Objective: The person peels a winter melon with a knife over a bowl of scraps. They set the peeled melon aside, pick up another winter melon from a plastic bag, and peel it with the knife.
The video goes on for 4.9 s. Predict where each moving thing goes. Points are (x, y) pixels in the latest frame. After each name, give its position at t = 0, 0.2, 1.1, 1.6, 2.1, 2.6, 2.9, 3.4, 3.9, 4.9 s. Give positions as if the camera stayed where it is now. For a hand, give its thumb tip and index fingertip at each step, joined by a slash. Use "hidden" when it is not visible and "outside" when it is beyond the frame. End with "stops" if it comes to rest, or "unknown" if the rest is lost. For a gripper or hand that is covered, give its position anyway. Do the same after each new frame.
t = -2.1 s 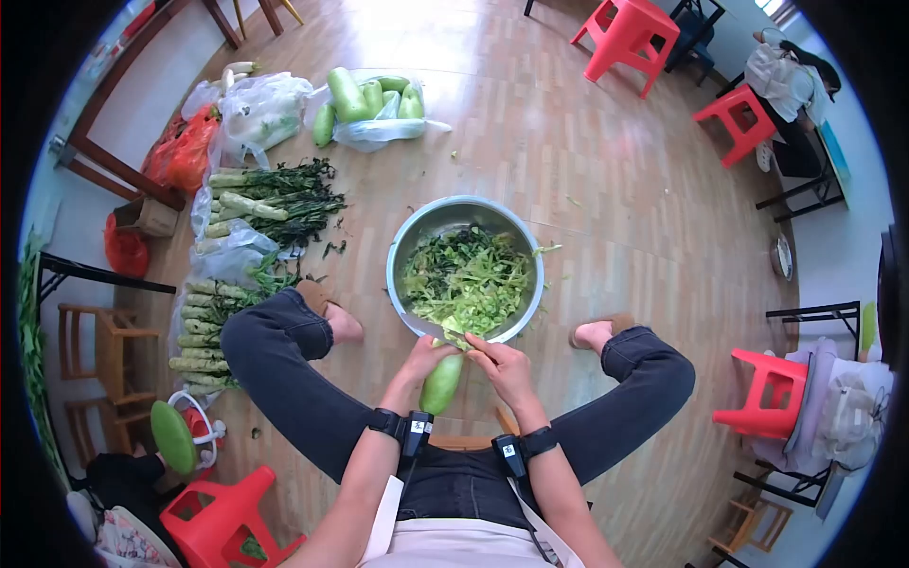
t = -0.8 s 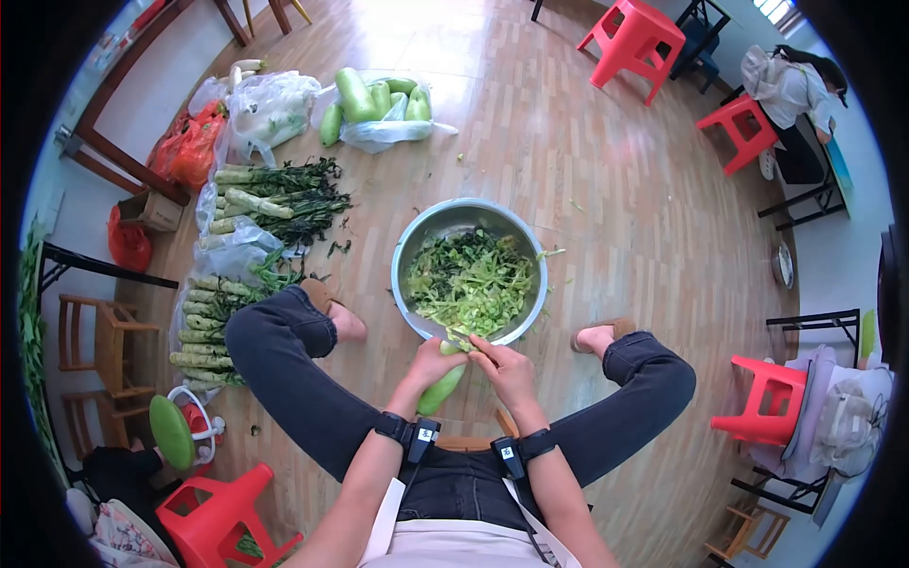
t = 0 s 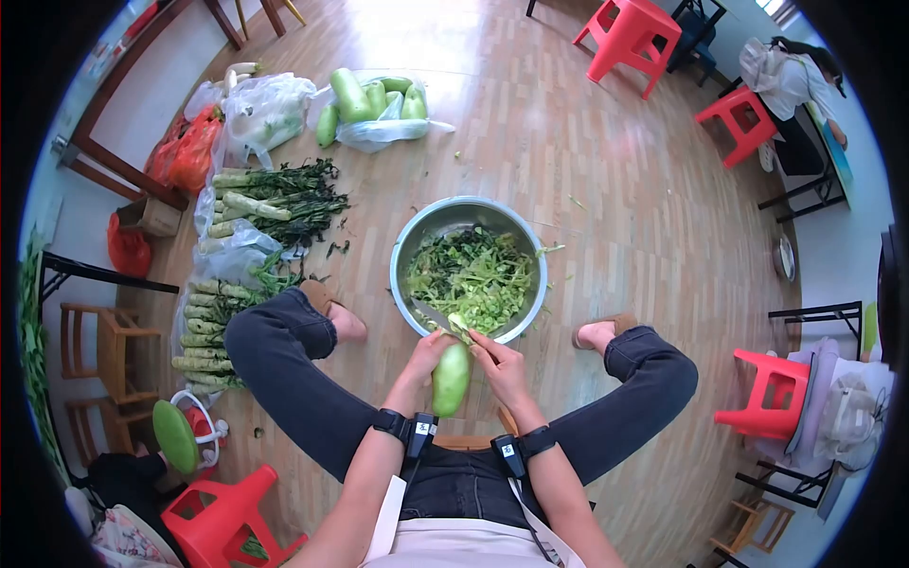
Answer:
pale green winter melon: (452, 378) (452, 379) (453, 381) (454, 380) (457, 375) (452, 375) (463, 377) (455, 377) (451, 379) (452, 345)
kitchen knife: (446, 327) (448, 326) (443, 325) (446, 321) (487, 309) (445, 320) (483, 313) (450, 316) (454, 326) (469, 317)
left hand: (456, 338)/(460, 335) (457, 339)/(463, 338) (452, 332)/(460, 333) (452, 338)/(459, 337) (454, 335)/(470, 334) (440, 329)/(453, 336) (455, 330)/(474, 338) (446, 326)/(471, 341) (430, 325)/(461, 334) (447, 327)/(441, 316)
right hand: (474, 350)/(474, 334) (476, 351)/(477, 333) (474, 352)/(476, 333) (476, 347)/(479, 329) (498, 337)/(494, 331) (476, 348)/(475, 332) (498, 333)/(498, 323) (481, 345)/(480, 329) stops

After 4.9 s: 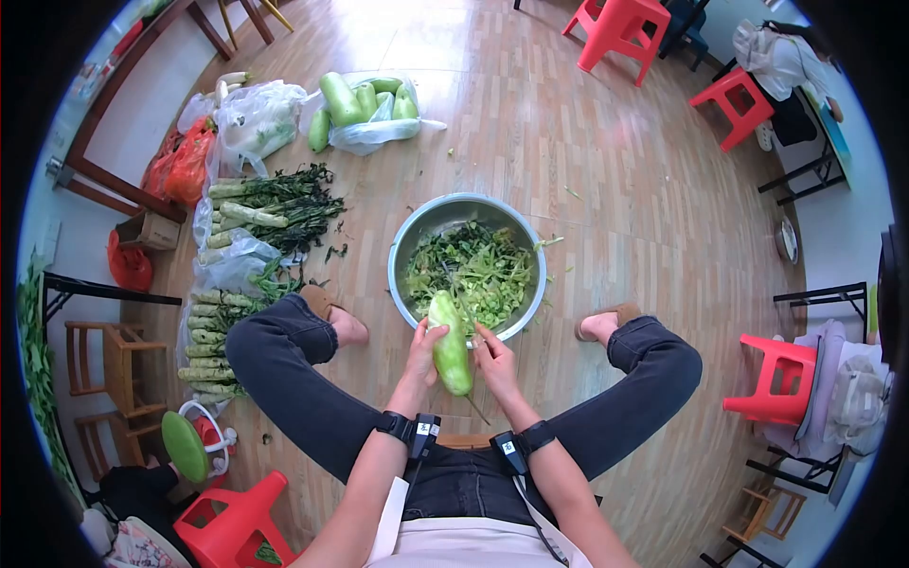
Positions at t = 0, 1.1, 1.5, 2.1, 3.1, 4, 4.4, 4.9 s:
pale green winter melon: (450, 344) (452, 372) (453, 378) (453, 373) (451, 377) (449, 376) (449, 364) (448, 365)
kitchen knife: (466, 315) (442, 321) (442, 328) (450, 320) (439, 320) (438, 322) (486, 304) (444, 319)
left hand: (444, 326)/(438, 315) (451, 335)/(454, 325) (459, 344)/(459, 333) (462, 346)/(460, 331) (460, 341)/(461, 333) (464, 347)/(456, 333) (470, 350)/(453, 331) (468, 356)/(447, 334)
right hand: (474, 342)/(474, 326) (479, 344)/(481, 325) (473, 352)/(476, 328) (486, 342)/(490, 320) (473, 348)/(476, 326) (472, 346)/(476, 327) (497, 330)/(498, 318) (476, 343)/(481, 329)

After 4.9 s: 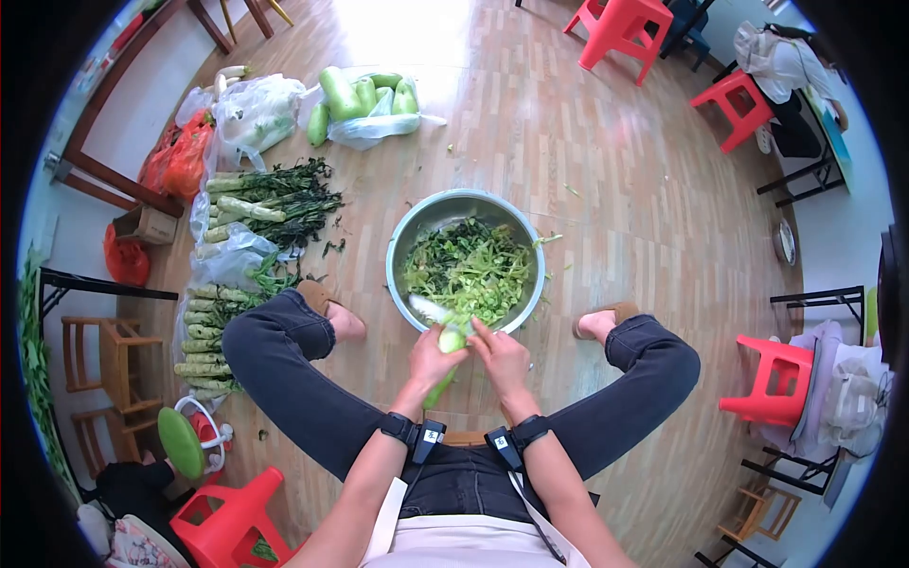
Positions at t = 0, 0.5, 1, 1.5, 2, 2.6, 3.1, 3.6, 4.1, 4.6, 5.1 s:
pale green winter melon: (446, 362) (448, 353) (441, 355) (446, 343) (449, 344) (443, 340) (444, 340) (445, 341) (455, 345) (444, 342) (428, 335)
kitchen knife: (443, 315) (457, 302) (440, 317) (438, 317) (444, 315) (440, 314) (442, 316) (442, 316) (468, 315) stops
left hand: (466, 353)/(445, 331) (444, 327)/(445, 327) (461, 347)/(439, 323) (462, 349)/(439, 323) (463, 354)/(442, 327) (459, 351)/(437, 325) (458, 351)/(441, 325) (457, 352)/(441, 326) (468, 359)/(455, 326) (433, 324)/(436, 312) (398, 312)/(421, 306)

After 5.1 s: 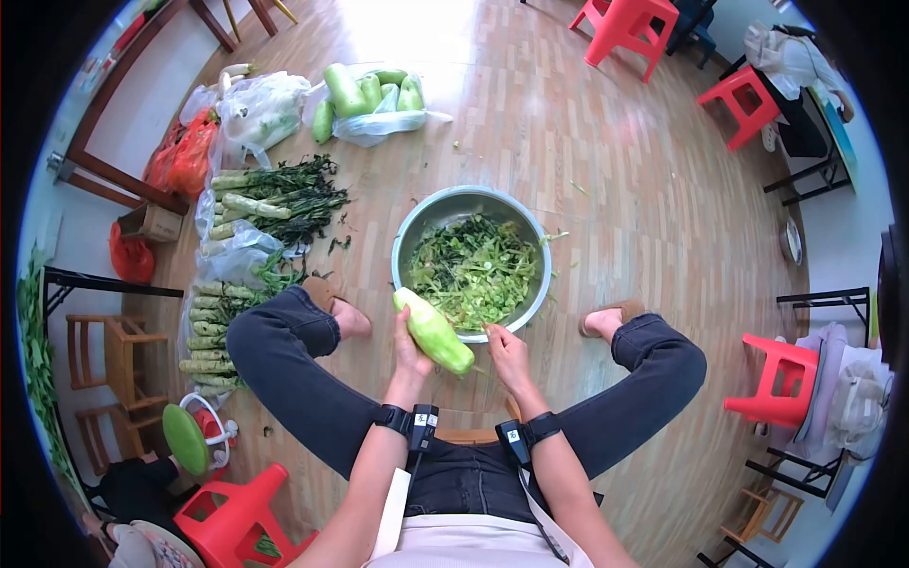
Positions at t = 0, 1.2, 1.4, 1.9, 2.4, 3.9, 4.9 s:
pale green winter melon: (433, 332) (436, 332) (437, 332) (473, 327) (474, 341) (462, 344) (450, 370)
kitchen knife: (476, 307) (478, 297) (480, 297) (521, 295) (508, 287) (494, 289) (444, 326)
left hand: (403, 309)/(426, 303) (403, 315)/(428, 315) (405, 314)/(427, 314) (439, 334)/(466, 308) (487, 361)/(479, 332) (477, 352)/(458, 327) (467, 348)/(456, 332)
right hand: (489, 331)/(486, 329) (490, 328)/(483, 327) (491, 327)/(484, 328) (527, 323)/(505, 332) (516, 315)/(499, 318) (508, 317)/(500, 338) (464, 349)/(474, 330)

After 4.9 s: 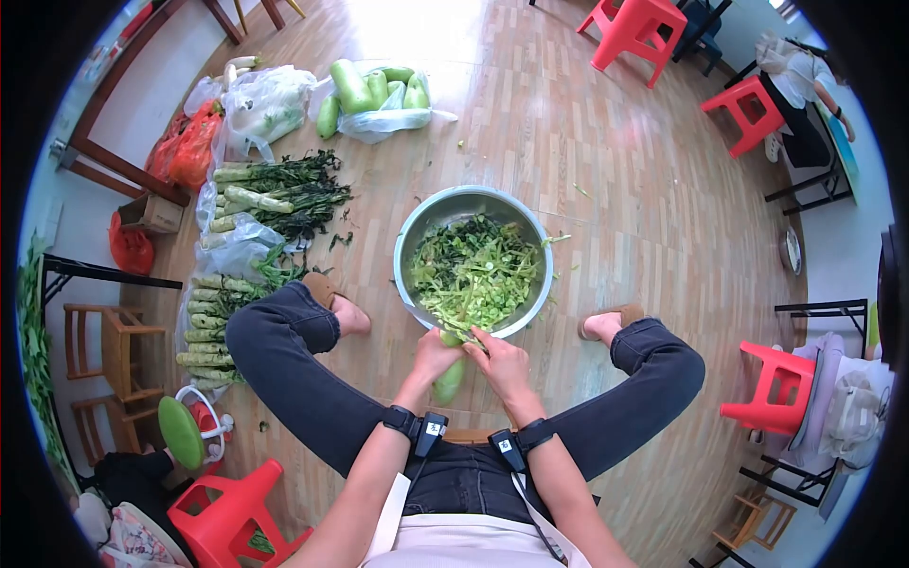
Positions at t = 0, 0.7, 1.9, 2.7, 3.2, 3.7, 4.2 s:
pale green winter melon: (450, 369) (447, 372) (451, 366) (459, 363) (452, 350) (455, 352) (448, 357)
kitchen knife: (446, 325) (443, 326) (452, 324) (473, 301) (478, 301) (503, 295) (442, 330)
right hand: (466, 349)/(476, 330) (464, 350)/(477, 335) (473, 344)/(489, 349) (491, 325)/(480, 351) (472, 336)/(471, 331) (498, 324)/(478, 331) (466, 350)/(474, 334)

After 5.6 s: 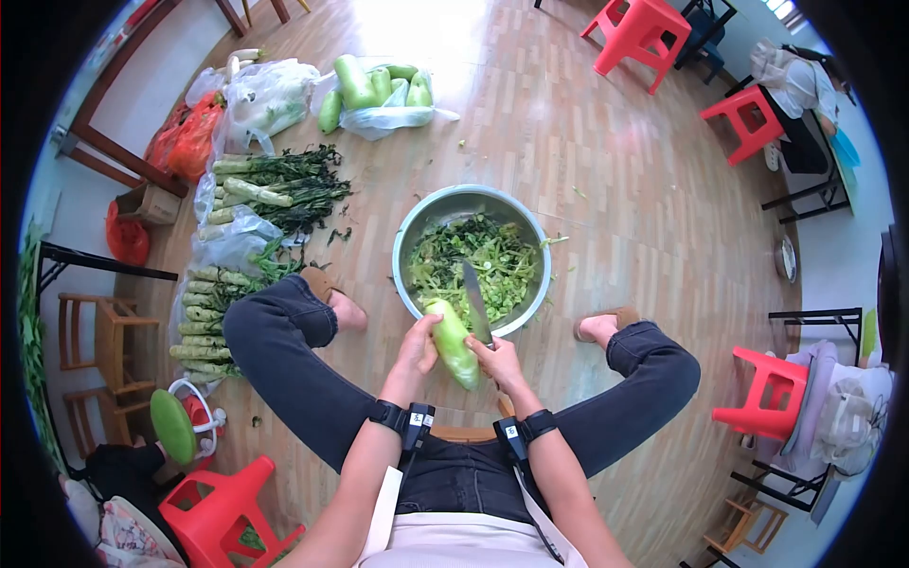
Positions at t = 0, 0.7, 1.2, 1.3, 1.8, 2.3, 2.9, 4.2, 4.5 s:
pale green winter melon: (452, 342) (464, 360) (455, 357) (450, 356) (444, 339) (433, 348) (436, 346) (448, 343) (451, 346)
kitchen knife: (476, 302) (499, 300) (481, 307) (455, 324) (451, 328) (455, 330) (458, 311) (464, 313) (517, 268)
left hand: (444, 318)/(446, 315) (472, 336)/(468, 333) (470, 334)/(460, 331) (472, 343)/(454, 335) (463, 346)/(438, 335) (456, 348)/(441, 335) (458, 345)/(444, 334) (468, 346)/(451, 334) (469, 354)/(456, 337)
right hand: (470, 339)/(471, 341) (486, 336)/(493, 356) (490, 329)/(490, 335) (477, 341)/(483, 336) (473, 350)/(482, 341) (472, 353)/(484, 352) (472, 345)/(476, 352) (481, 346)/(485, 343) (499, 303)/(496, 303)

